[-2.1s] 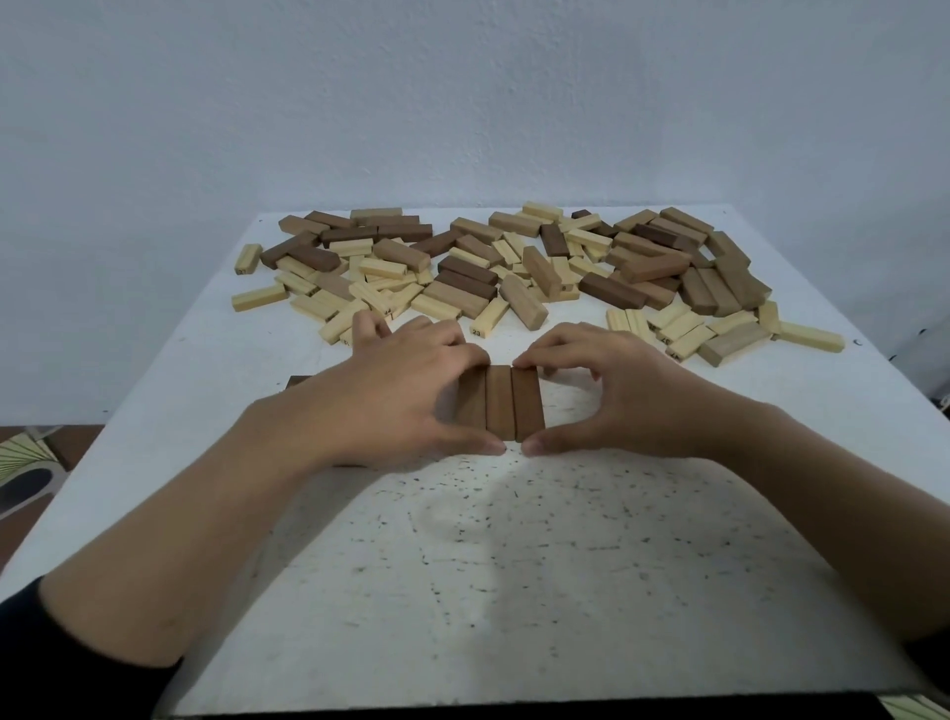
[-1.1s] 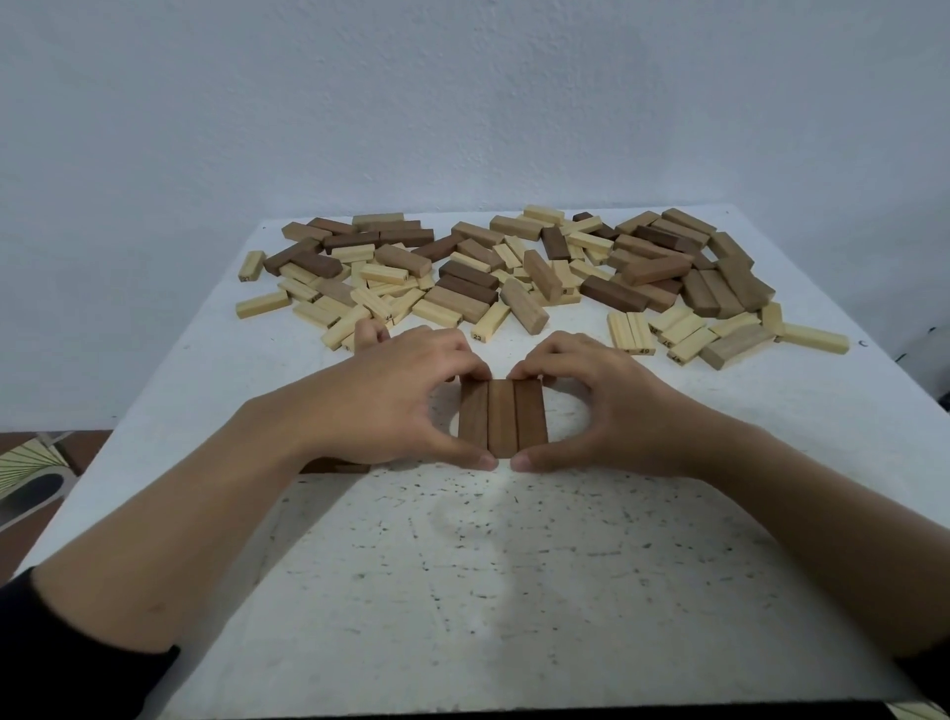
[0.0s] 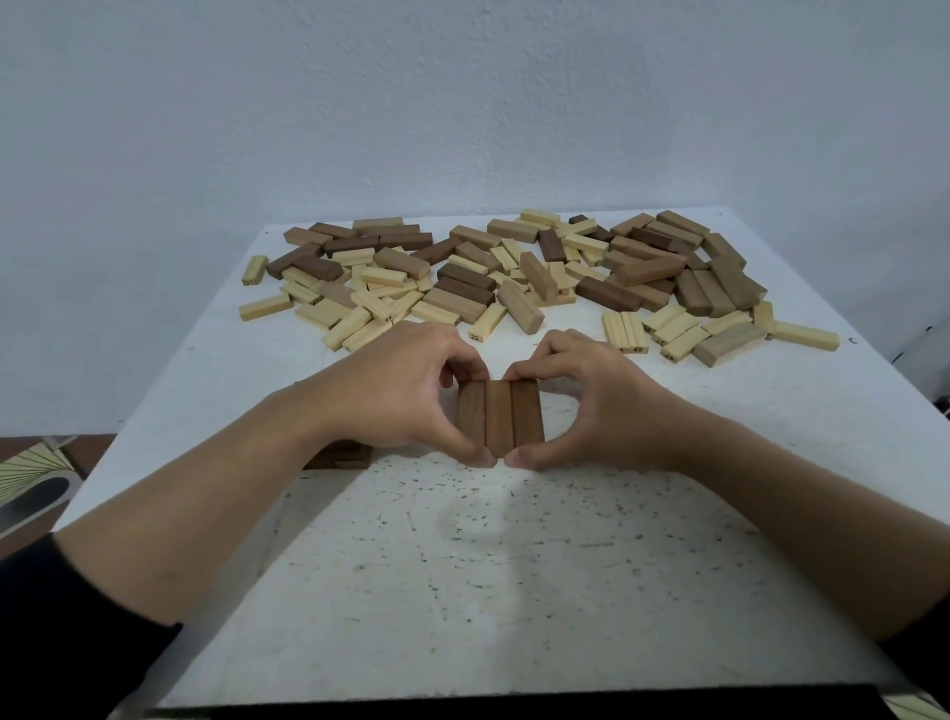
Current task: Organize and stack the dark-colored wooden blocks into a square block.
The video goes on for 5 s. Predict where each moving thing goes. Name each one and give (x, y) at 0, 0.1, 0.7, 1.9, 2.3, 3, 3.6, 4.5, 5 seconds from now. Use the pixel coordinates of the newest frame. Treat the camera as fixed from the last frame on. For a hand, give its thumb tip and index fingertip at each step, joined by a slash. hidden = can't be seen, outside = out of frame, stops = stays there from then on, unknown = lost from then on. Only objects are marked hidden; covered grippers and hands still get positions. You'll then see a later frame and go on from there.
row of three brown wooden blocks: (500, 417) (500, 417) (441, 375) (284, 405) (285, 408) (288, 412) (305, 394) stops
tan wooden block: (454, 304) (454, 304) (454, 304) (454, 304) (454, 304) (454, 304) (454, 304) (458, 319) (466, 357)
left hand: (502, 462)/(494, 395) (501, 463)/(496, 396) (450, 425)/(443, 353) (292, 452)/(323, 375) (289, 461)/(327, 358) (305, 452)/(329, 355) (358, 275)/(360, 283) (454, 322)/(459, 326) (467, 370)/(466, 371)
right hand: (502, 463)/(497, 377) (502, 463)/(496, 378) (447, 430)/(449, 356) (307, 454)/(329, 371) (310, 454)/(329, 351) (336, 446)/(340, 354) (445, 275)/(443, 280) (502, 331)/(490, 333) (532, 303)/(514, 301)

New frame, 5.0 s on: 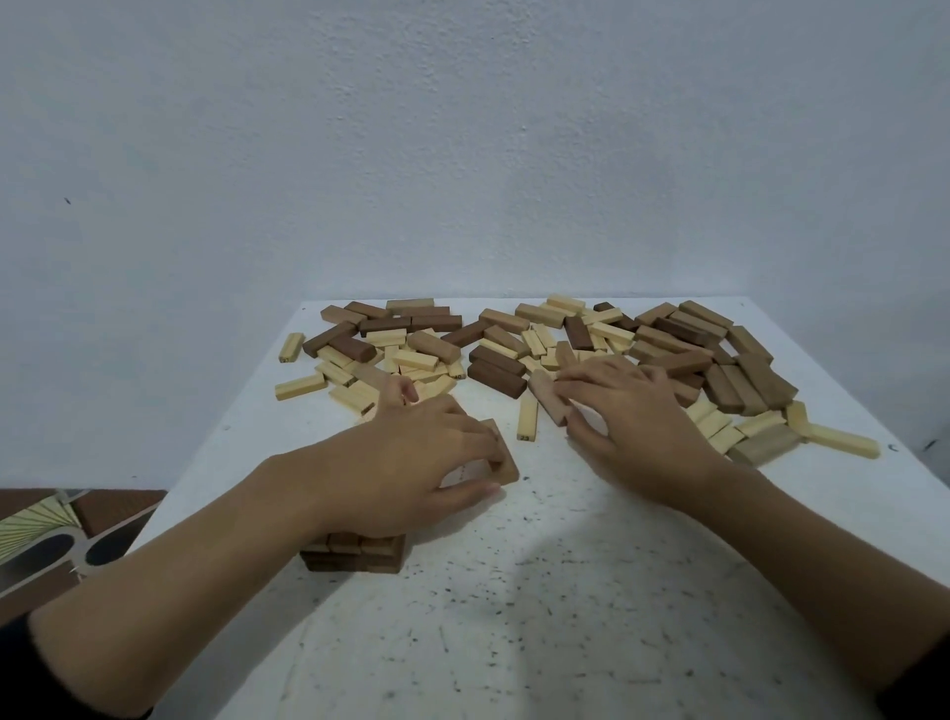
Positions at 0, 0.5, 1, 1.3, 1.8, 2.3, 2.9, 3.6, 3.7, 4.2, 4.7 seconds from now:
tan wooden block: (500, 453) (522, 492) (533, 540) (539, 545) (549, 540) (545, 536) (545, 543) (547, 540) (548, 542) (553, 551) (555, 559)
grayish tan wooden block: (549, 396) (552, 394) (566, 508) (573, 518) (570, 524) (570, 524) (570, 524) (570, 524) (570, 524) (576, 539) (582, 540)
reddish tan wooden block: (566, 355) (566, 355) (566, 355) (566, 355) (566, 355) (570, 361) (606, 461) (600, 518) (597, 518) (601, 528) (605, 530)
left hand: (507, 476)/(502, 470) (517, 513)/(533, 500) (526, 569)/(520, 549) (531, 583)/(544, 538) (560, 554)/(569, 522) (558, 517)/(575, 495) (558, 530)/(562, 503) (572, 568)/(560, 485) (575, 567)/(560, 490) (600, 584)/(581, 492) (554, 585)/(588, 482)
right hand: (568, 402)/(548, 395) (567, 415)/(549, 409) (591, 536)/(562, 510) (596, 546)/(567, 525) (598, 445)/(582, 436) (571, 364)/(581, 378) (613, 450)/(615, 460) (594, 579)/(566, 468) (590, 581)/(562, 480) (588, 590)/(563, 491) (619, 527)/(600, 503)

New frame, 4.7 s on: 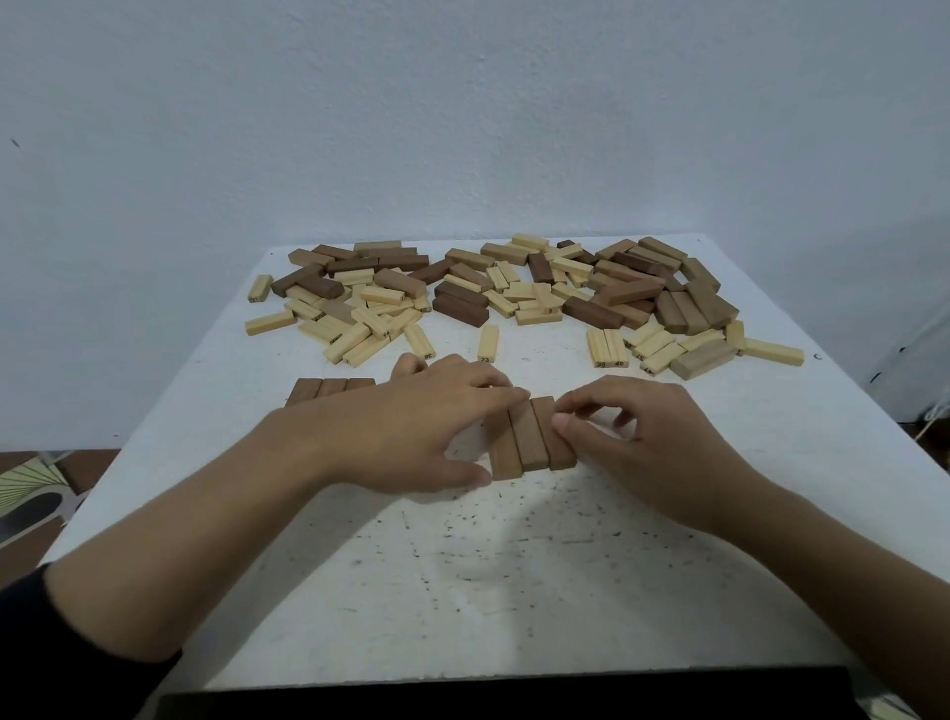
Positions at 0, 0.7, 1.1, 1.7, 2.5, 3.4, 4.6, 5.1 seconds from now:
tan wooden block: (502, 445) (535, 463) (541, 464) (548, 456) (546, 457) (533, 457) (329, 399) (314, 418)
grayish tan wooden block: (528, 435) (535, 438) (545, 437) (546, 431) (547, 432) (531, 432) (337, 375) (321, 394)
reddish tan wooden block: (554, 432) (532, 416) (548, 415) (543, 410) (544, 411) (532, 412) (340, 353) (324, 374)
left hand: (502, 470)/(535, 385) (568, 469)/(514, 422) (521, 476)/(528, 401) (520, 470)/(521, 416) (531, 469)/(527, 416) (530, 474)/(513, 424) (303, 419)/(350, 340) (289, 438)/(335, 363)
right hand: (558, 416)/(547, 405) (554, 402)/(534, 377) (579, 467)/(571, 393) (570, 464)/(559, 393) (557, 460)/(551, 392) (545, 479)/(524, 402) (337, 416)/(362, 345) (315, 436)/(346, 372)

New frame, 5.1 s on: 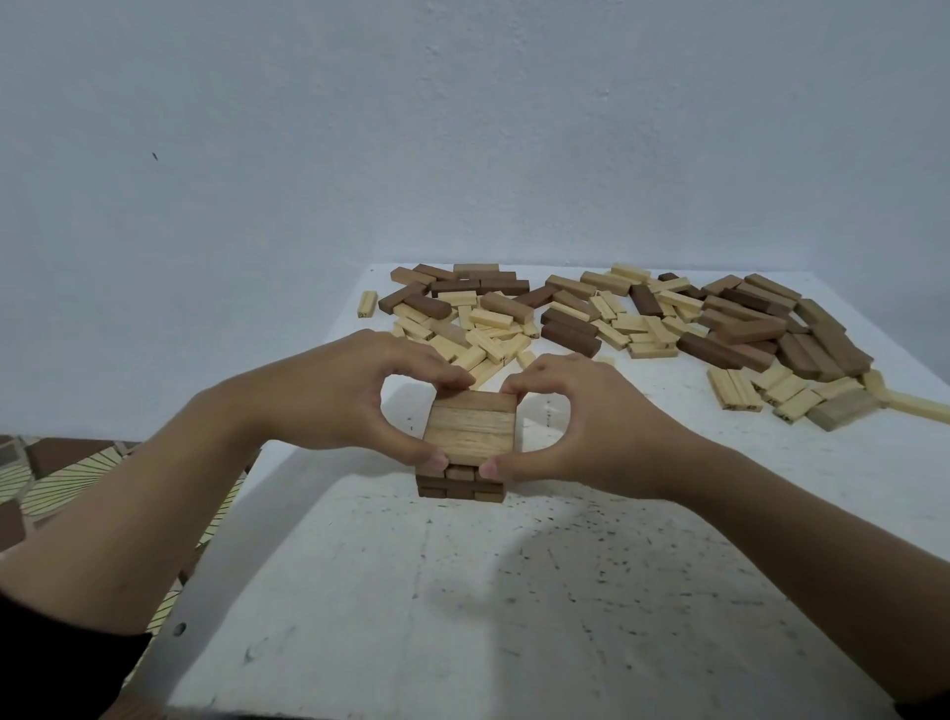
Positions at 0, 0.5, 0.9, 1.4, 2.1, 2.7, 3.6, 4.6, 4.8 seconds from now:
dark brown wooden block: (570, 340) (570, 340) (570, 340) (570, 340) (570, 340) (570, 340) (570, 340) (581, 354) (596, 392)
left hand: (448, 466)/(476, 388) (446, 466)/(477, 385) (443, 472)/(476, 385) (460, 415)/(477, 379) (460, 455)/(481, 377) (443, 464)/(474, 379) (512, 364)/(522, 331) (589, 358)/(572, 369) (600, 393)/(590, 396)
right hand: (472, 465)/(487, 399) (478, 471)/(485, 391) (475, 472)/(486, 393) (495, 423)/(494, 371) (495, 465)/(499, 376) (479, 471)/(486, 391) (555, 367)/(562, 353) (634, 364)/(632, 373) (624, 345)/(608, 343)

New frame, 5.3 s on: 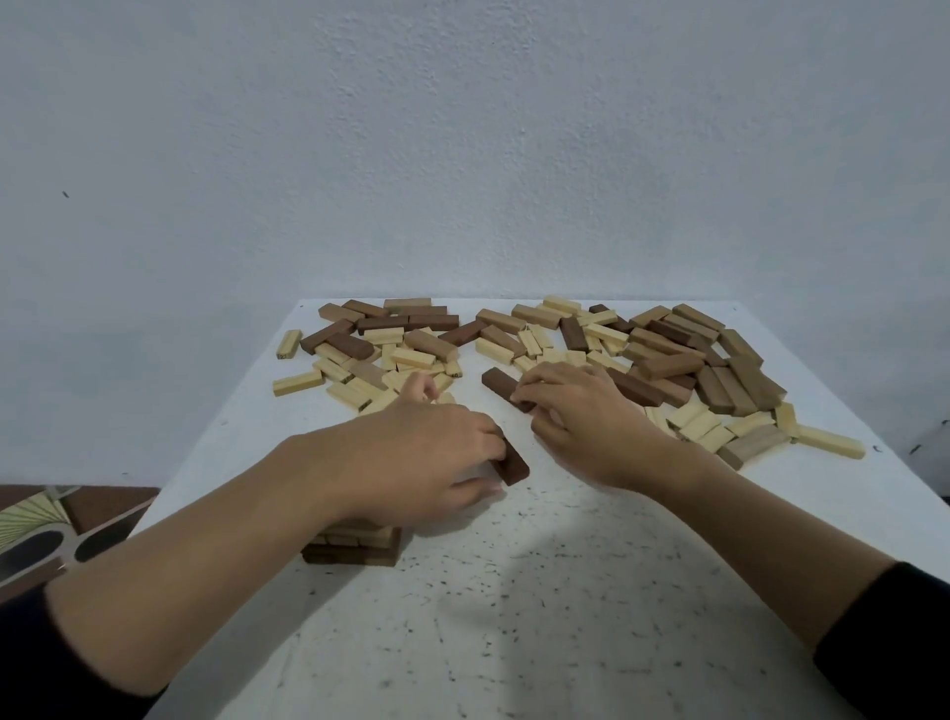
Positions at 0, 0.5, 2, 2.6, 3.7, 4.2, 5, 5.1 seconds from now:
dark brown wooden block: (508, 460) (522, 495) (528, 503) (537, 533) hidden hidden (513, 546) (528, 551)
dark brown wooden block: (506, 387) (543, 480) (551, 506) (551, 506) (551, 506) (551, 506) (551, 506) (554, 522)
dark reddish brown wooden block: (635, 387) (635, 387) (591, 441) (580, 508) stops
left hand: (507, 475)/(486, 474) (523, 521)/(531, 489) (541, 528)/(525, 500) (558, 574)/(542, 530) (303, 543)/(333, 426) (298, 529)/(332, 430) (494, 537)/(511, 495) (551, 565)/(564, 505)
right hand: (537, 406)/(513, 402) (577, 510)/(540, 497) (624, 458)/(594, 460) (611, 516)/(583, 516) (361, 535)/(377, 430) (363, 531)/(373, 436) (559, 478)/(551, 451) (581, 497)/(572, 455)

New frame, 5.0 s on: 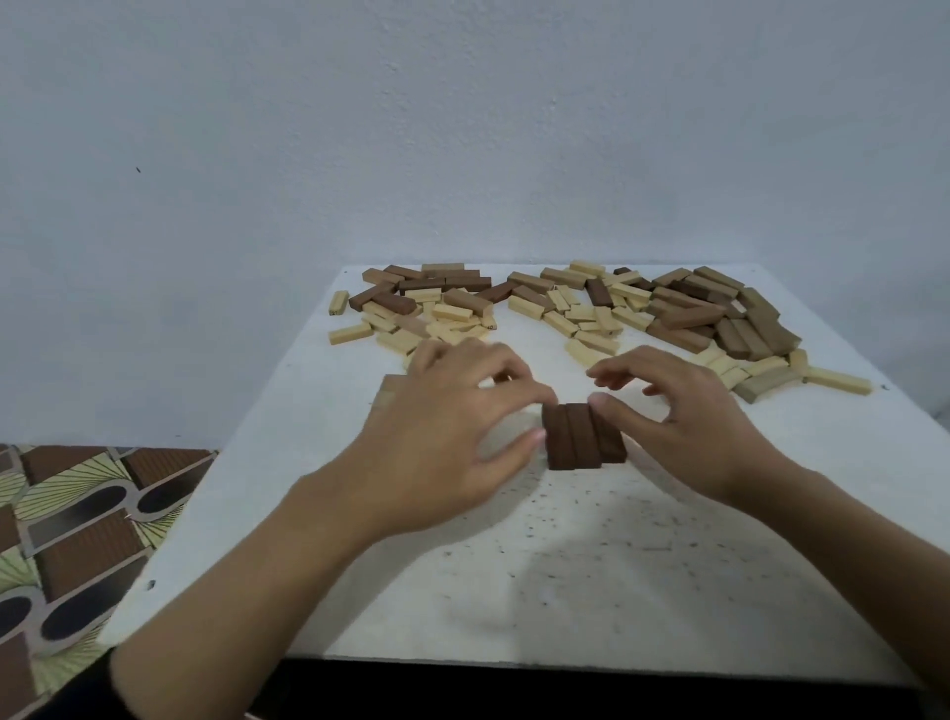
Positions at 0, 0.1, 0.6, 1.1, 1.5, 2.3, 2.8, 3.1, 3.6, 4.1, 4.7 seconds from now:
dark brown wooden block: (558, 436) (570, 445) (569, 438) (567, 438) (580, 449) (591, 442) (521, 356) (421, 365) (390, 390) stops
dark brown wooden block: (583, 435) (588, 436) (584, 435) (587, 436) (599, 451) (614, 445) (548, 361) (451, 371) (419, 393) (415, 396) (410, 397)
dark reddish brown wooden block: (607, 434) (607, 434) (615, 431) (617, 436) (631, 447) (646, 442) (585, 357) (481, 366) (444, 389) (440, 393) (437, 398)
left hand: (543, 427)/(556, 399) (590, 454)/(600, 413) (589, 456)/(581, 412) (602, 461)/(588, 404) (616, 483)/(594, 410) (638, 492)/(610, 404) (565, 419)/(553, 328) (445, 417)/(448, 341) (404, 429)/(418, 363) (399, 431)/(414, 365) (384, 416)/(407, 352)
right hand: (595, 394)/(586, 376) (613, 411)/(604, 382) (612, 462)/(602, 388) (608, 474)/(590, 397) (622, 486)/(597, 419) (627, 492)/(602, 414) (560, 413)/(545, 332) (454, 415)/(460, 350) (408, 425)/(426, 377) (406, 433)/(423, 375) (437, 393)/(438, 338)

